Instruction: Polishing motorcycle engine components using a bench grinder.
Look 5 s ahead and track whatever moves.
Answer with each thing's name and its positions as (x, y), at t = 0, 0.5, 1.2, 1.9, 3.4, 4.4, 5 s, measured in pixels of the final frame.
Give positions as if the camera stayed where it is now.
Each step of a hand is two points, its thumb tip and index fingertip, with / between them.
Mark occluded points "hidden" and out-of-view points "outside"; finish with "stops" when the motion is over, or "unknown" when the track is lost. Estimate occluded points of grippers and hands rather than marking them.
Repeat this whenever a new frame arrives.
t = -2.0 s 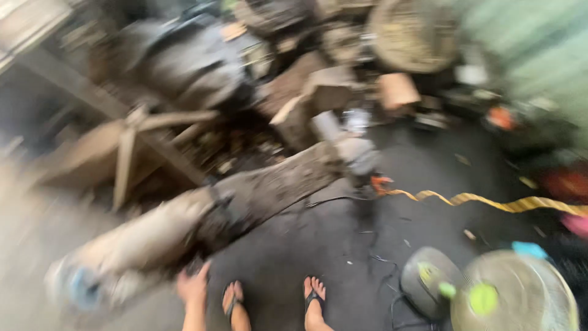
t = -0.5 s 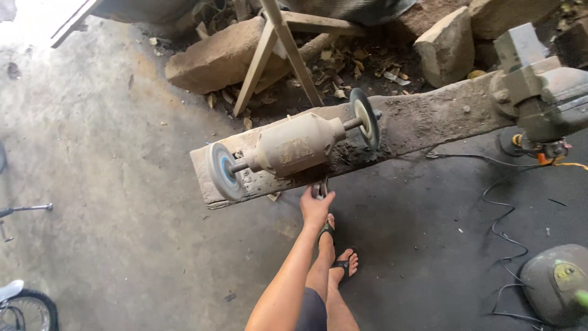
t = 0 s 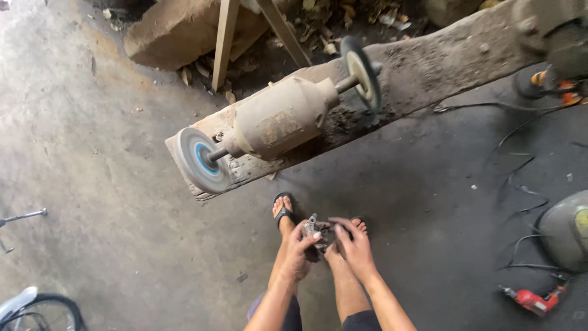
bunch of metal clutch parts: (317, 235) (301, 252) (299, 253) (313, 282) (324, 283) (326, 284) (328, 289)
curved metal clutch shoe: hidden hidden hidden (228, 225) (210, 195) (209, 192) (214, 200)
left hand: (321, 235)/(320, 225) (310, 250)/(297, 236) (307, 253)/(299, 243) (213, 228)/(225, 220) (211, 201)/(209, 191) (210, 200)/(207, 191) (211, 209)/(209, 199)
right hand: (338, 228)/(332, 222) (347, 219)/(359, 219) (310, 242)/(295, 247) (314, 261)/(304, 268) (325, 258)/(315, 266) (328, 259)/(318, 267) (328, 263)/(319, 270)

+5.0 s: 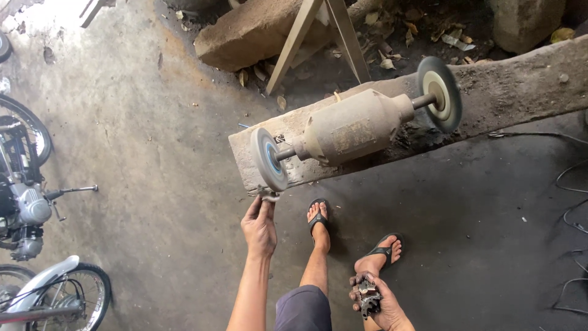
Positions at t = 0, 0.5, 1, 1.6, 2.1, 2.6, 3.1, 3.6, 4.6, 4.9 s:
bunch of metal clutch parts: (368, 298) (369, 298) (365, 295) (369, 292) (368, 293) (368, 293) (368, 292) (367, 291) (368, 301) (346, 283)
curved metal clutch shoe: (267, 195) (266, 188) (264, 184) (263, 185) (264, 187) (263, 186) (266, 187) (269, 190) (283, 226) (292, 238)
left hand: (264, 203)/(263, 193) (267, 196)/(264, 186) (265, 191)/(263, 181) (265, 193)/(263, 184) (266, 194)/(264, 184) (265, 192)/(263, 183) (267, 193)/(265, 185) (270, 195)/(267, 187) (273, 229)/(282, 224) (295, 244)/(289, 228)
right hand: (371, 272)/(360, 278) (371, 274)/(361, 280) (367, 271)/(356, 276) (371, 269)/(360, 275) (369, 268)/(359, 275) (370, 269)/(359, 275) (370, 268)/(359, 275) (369, 268)/(358, 274) (370, 276)/(360, 283) (348, 260)/(335, 265)

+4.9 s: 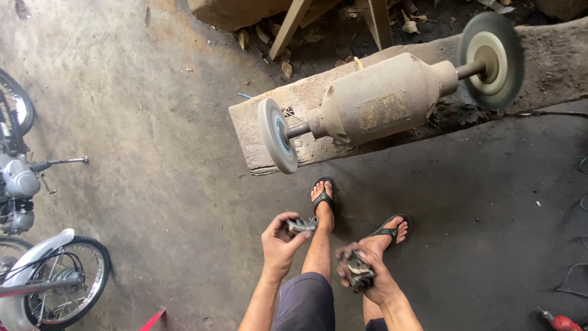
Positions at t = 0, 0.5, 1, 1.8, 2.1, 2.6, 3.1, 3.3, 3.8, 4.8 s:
bunch of metal clutch parts: (359, 273) (334, 253) (356, 274) (361, 275) (360, 274) (359, 276) (367, 279) (367, 281) (365, 281) (373, 284)
curved metal clutch shoe: (302, 224) (293, 213) (273, 169) (273, 171) (273, 171) (277, 172) (278, 179) (275, 170) stops
left hand: (305, 231)/(298, 214) (289, 218)/(286, 205) (274, 175)/(268, 165) (276, 177)/(269, 167) (277, 176)/(270, 166) (280, 178)/(275, 169) (274, 187)/(268, 177) (276, 176)/(269, 166) (278, 175)/(272, 165) (276, 180)/(269, 170)
right hand: (362, 250)/(348, 254) (338, 232)/(324, 236) (358, 252)/(346, 255) (363, 251)/(351, 257) (363, 250)/(351, 255) (362, 252)/(350, 256) (369, 254)/(358, 259) (369, 256)/(359, 262) (368, 257)/(357, 263) (375, 260)/(364, 266)

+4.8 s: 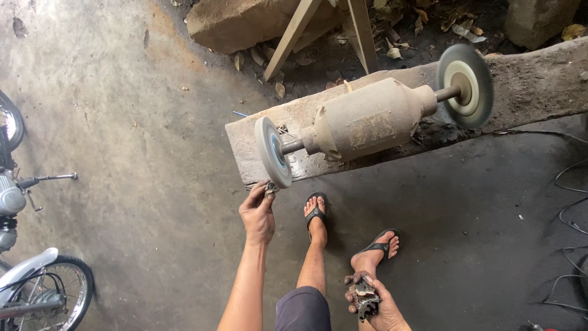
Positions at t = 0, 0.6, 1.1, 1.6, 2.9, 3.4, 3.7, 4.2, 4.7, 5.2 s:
bunch of metal clutch parts: (366, 299) (363, 298) (363, 296) (366, 299) (372, 287) (370, 251) (379, 240) (368, 257) (367, 284) (356, 296)
curved metal clutch shoe: (271, 188) (271, 186) (273, 189) (271, 210) (316, 233) (332, 209) (340, 206) (368, 216) stops
curved metal clutch shoe: hidden hidden hidden hidden hidden hidden hidden (370, 240) (309, 233) (265, 180)
left hand: (270, 196)/(264, 186) (276, 193)/(268, 184) (278, 195)/(270, 185) (265, 219)/(259, 210) (312, 226)/(314, 214) (332, 213)/(332, 201) (342, 211)/(345, 199) (369, 246)/(370, 231) (300, 234)/(305, 221) (265, 188)/(260, 177)
right hand: (367, 275)/(357, 281) (365, 274)/(354, 280) (364, 273)/(353, 279) (366, 274)/(355, 280) (379, 264)/(363, 267) (381, 232)/(364, 235) (394, 222)/(373, 223) (381, 236)/(369, 237) (374, 259)/(355, 260) (365, 272)/(347, 272)

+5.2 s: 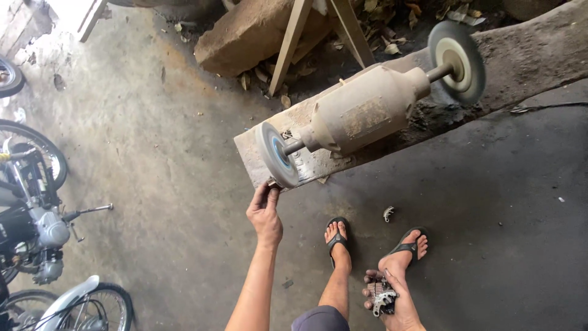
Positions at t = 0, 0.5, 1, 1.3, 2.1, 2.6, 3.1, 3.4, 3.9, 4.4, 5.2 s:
bunch of metal clutch parts: (382, 297) (388, 297) (387, 296) (387, 297) (380, 296) (383, 299) (355, 289) (338, 264) (331, 259) (322, 256) (353, 287)
curved metal clutch shoe: (273, 184) (275, 184) (275, 184) (276, 184) (280, 186) (290, 212) (299, 227) (313, 242) (311, 230) (291, 217) (278, 184)
left hand: (274, 191)/(268, 182) (278, 190)/(273, 180) (278, 191)/(273, 180) (279, 190)/(273, 179) (282, 191)/(276, 181) (281, 220)/(279, 209) (291, 231)/(296, 218) (320, 249)/(306, 221) (300, 236)/(295, 220) (285, 223)/(287, 215) (282, 190)/(279, 180)
right hand: (389, 270)/(369, 273) (395, 269)/(375, 272) (393, 269)/(374, 273) (393, 270)/(374, 273) (385, 270)/(369, 273) (386, 272)/(370, 277) (353, 264)/(341, 259) (334, 238)/(328, 237) (329, 232)/(321, 231) (320, 229)/(310, 232) (353, 261)/(342, 261)

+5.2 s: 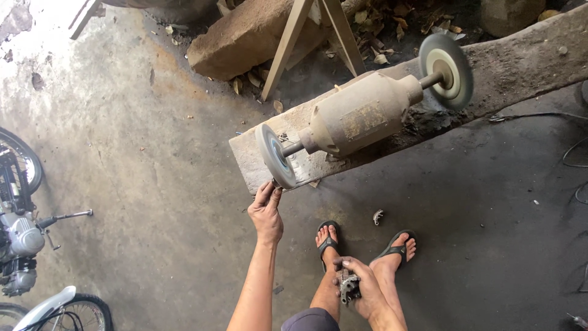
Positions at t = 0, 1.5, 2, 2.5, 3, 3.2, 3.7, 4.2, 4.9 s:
bunch of metal clutch parts: (348, 286) (351, 290) (349, 291) (350, 295) (362, 295) (357, 297) (356, 296) stops
right hand: (348, 261)/(337, 261) (349, 264)/(340, 266) (348, 265)/(339, 268) (348, 268)/(339, 270) (359, 270)/(351, 272) (356, 271)/(347, 272) (355, 271)/(346, 274) stops

